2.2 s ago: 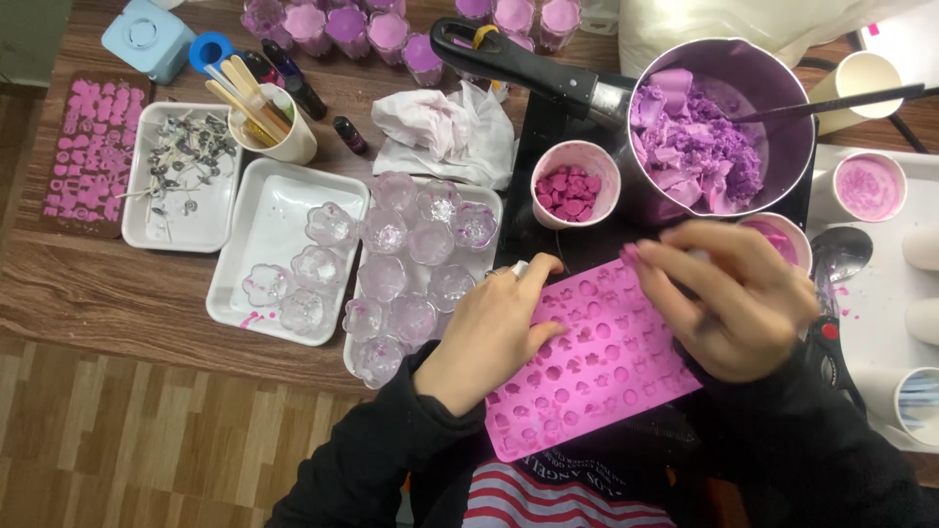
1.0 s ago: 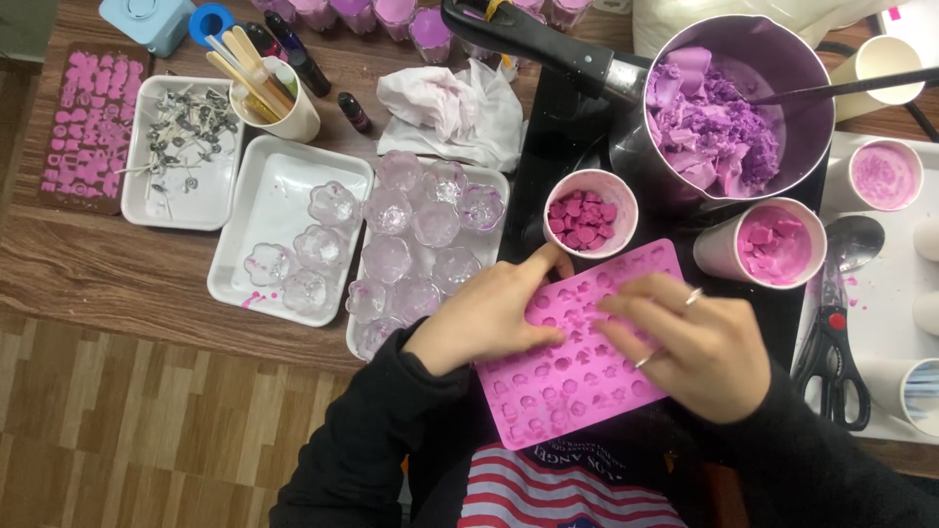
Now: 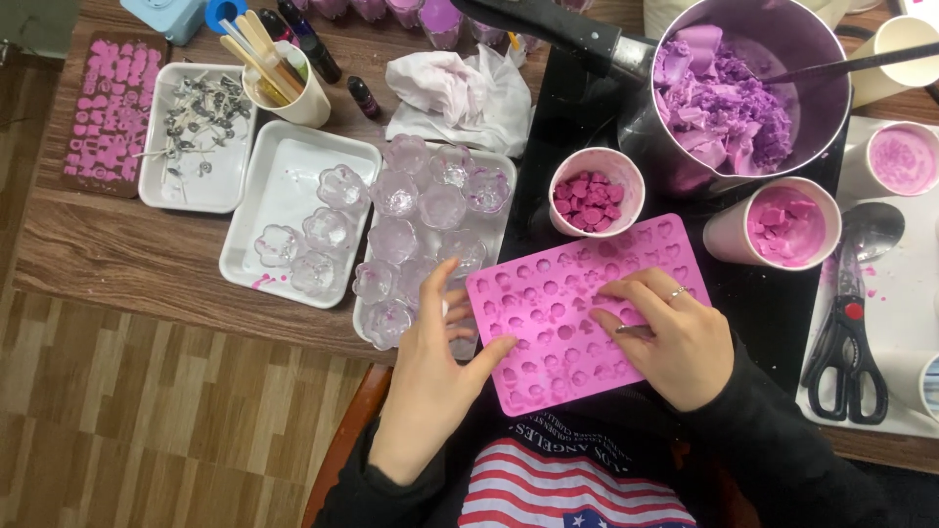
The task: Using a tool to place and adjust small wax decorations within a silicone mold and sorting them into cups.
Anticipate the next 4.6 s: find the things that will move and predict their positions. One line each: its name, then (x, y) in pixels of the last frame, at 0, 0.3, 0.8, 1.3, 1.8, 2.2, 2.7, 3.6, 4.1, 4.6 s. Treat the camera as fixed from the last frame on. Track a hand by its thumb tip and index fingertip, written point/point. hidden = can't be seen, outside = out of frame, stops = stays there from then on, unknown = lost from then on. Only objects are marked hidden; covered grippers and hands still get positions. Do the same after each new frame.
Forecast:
small metal tool: (632, 329) (631, 328) (645, 331) (641, 350) hidden hidden hidden hidden hidden hidden
small pink wax piece: hidden hidden hidden (576, 323) (582, 327) (584, 333) (584, 334) (625, 317) hidden hidden
left hand: (513, 341)/(454, 257) (521, 361)/(463, 272) (531, 333)/(511, 282) (564, 340)/(518, 276) (566, 335)/(514, 270) (565, 338)/(515, 267) (566, 339)/(519, 266) (537, 329)/(483, 259) (532, 321)/(474, 247) (530, 317)/(474, 245)
right hand: (592, 320)/(606, 290) (593, 321)/(609, 292) (611, 318)/(609, 290) (597, 338)/(594, 311) (593, 346)/(586, 317) (592, 349)/(586, 317) (594, 352)/(584, 318) (632, 339)/(632, 322) (648, 257)/(649, 243) (644, 229)/(650, 204)

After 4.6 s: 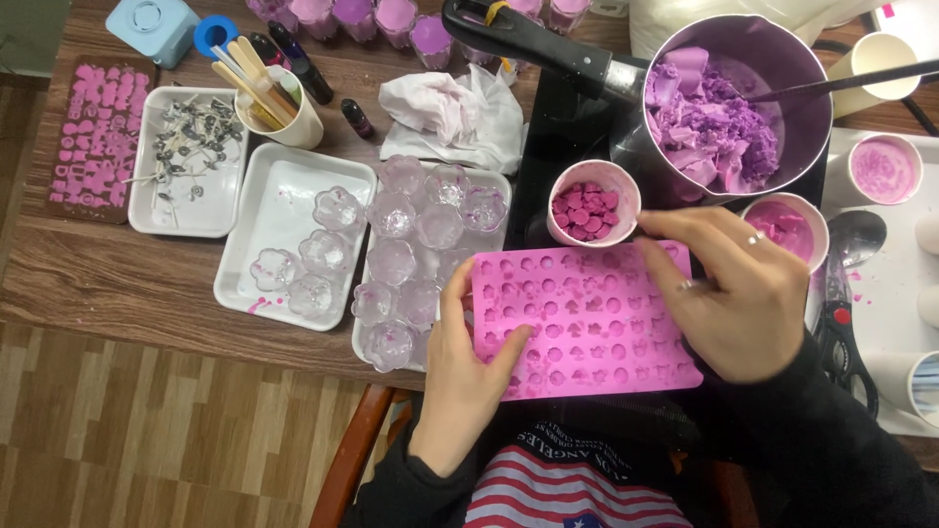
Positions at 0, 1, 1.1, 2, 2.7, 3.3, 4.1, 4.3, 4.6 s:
pink silicone mold: (584, 320) (586, 314) (586, 315) (580, 341) (576, 346) (572, 340) stops
small metal tool: hidden (652, 320) (645, 316) (661, 285) (641, 280) (644, 282) (646, 281) (661, 278) (660, 272)
left hand: (529, 328)/(473, 258) (576, 406)/(568, 322) (569, 400)/(568, 329) (576, 399)/(576, 331) (584, 382)/(574, 327) (591, 353)/(580, 322) (589, 347)/(581, 330) (598, 358)/(587, 338) (592, 379)/(601, 357)
right hand: (640, 241)/(645, 217) (619, 321)/(618, 269) (617, 317)/(621, 259) (619, 307)/(623, 294) (605, 308)/(631, 309) (609, 310)/(622, 309) (605, 305)/(620, 300) (619, 305)/(617, 286) (635, 334)/(632, 287)

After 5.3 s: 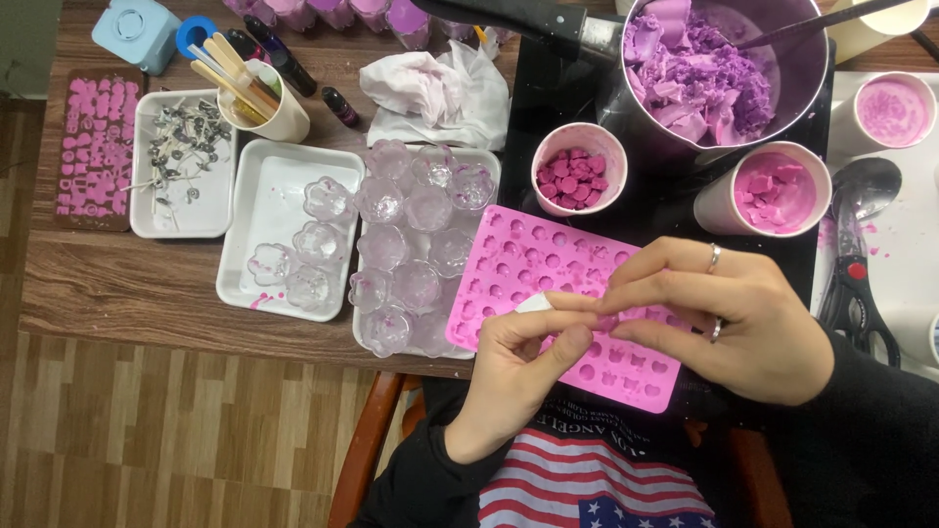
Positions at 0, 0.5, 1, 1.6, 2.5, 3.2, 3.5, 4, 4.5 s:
small metal tool: (646, 217) (639, 202) (676, 241) (639, 261) (623, 249) (622, 256) (622, 258) (629, 249) hidden
small pink wax piece: (605, 320) (601, 182) hidden hidden hidden hidden hidden hidden hidden
left hand: (588, 338)/(604, 322) (578, 331)/(568, 280) (563, 338)/(551, 288) (569, 359)/(551, 285) (568, 328)/(552, 299) (569, 321)/(556, 301) (570, 320)/(556, 301) (568, 327)/(558, 304) (544, 309)/(570, 301)
right hand: (623, 335)/(607, 306) (597, 193)/(596, 167) (649, 242)/(643, 214) (597, 292)/(605, 264) (588, 296)/(598, 280) (590, 296)/(590, 277) (590, 297)/(585, 277) (593, 295)/(604, 266) (597, 319)/(591, 274)

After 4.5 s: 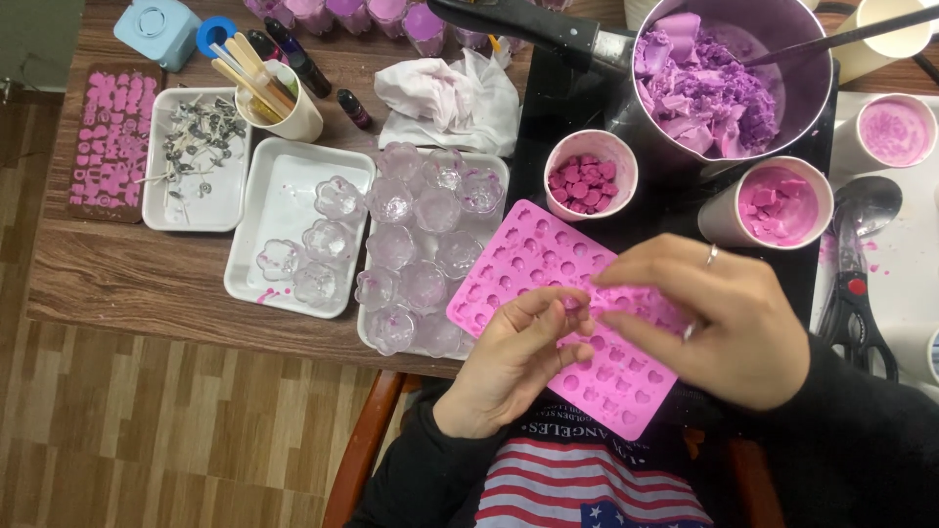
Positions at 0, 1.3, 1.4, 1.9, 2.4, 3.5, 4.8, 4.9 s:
small metal tool: hidden (663, 229) (679, 238) (649, 269) (636, 277) (639, 270) (673, 276) (673, 273)
small pink wax piece: (575, 302) (610, 173) hidden hidden hidden hidden hidden hidden
small pink wax piece: hidden (578, 336) (578, 336) (578, 336) (578, 336) (561, 334) (595, 298) (600, 296)
left hand: (556, 307)/(582, 301) (555, 333)/(568, 312) (557, 336)/(563, 307) (561, 357)/(553, 302) (558, 358)/(550, 308) (559, 341)/(548, 328) (596, 313)/(587, 284) (594, 310)/(591, 282)
right hand: (610, 318)/(605, 273) (617, 212)/(610, 174) (628, 218)/(622, 181) (612, 280)/(628, 241) (591, 318)/(563, 278) (595, 311)/(579, 282) (611, 305)/(599, 304) (617, 301)/(603, 300)

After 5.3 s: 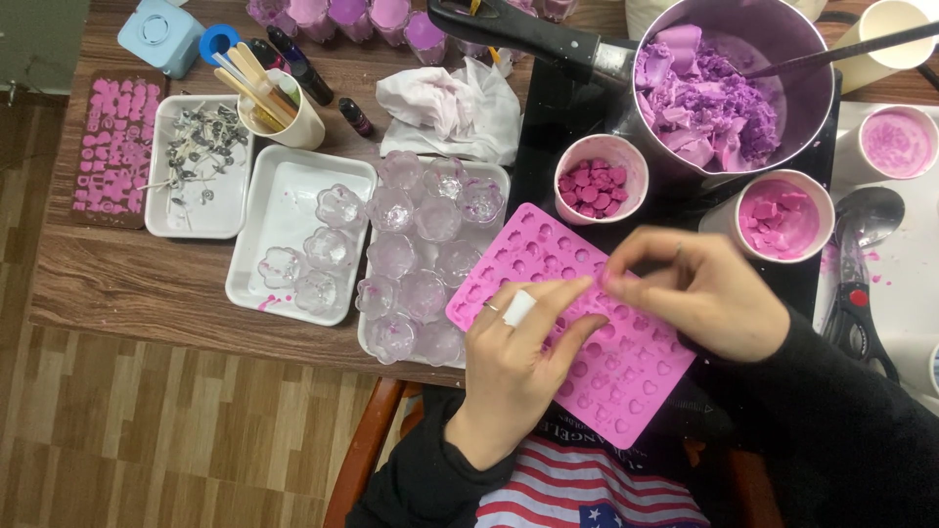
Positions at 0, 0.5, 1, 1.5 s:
small metal tool: (682, 267) (693, 242) (666, 282) hidden
left hand: (598, 321)/(582, 282) (565, 328)/(555, 293) (577, 381)/(564, 319) (579, 381)/(564, 324)
right hand: (616, 297)/(607, 290) (632, 223)/(635, 200) (624, 305)/(631, 272) (615, 330)/(571, 282)

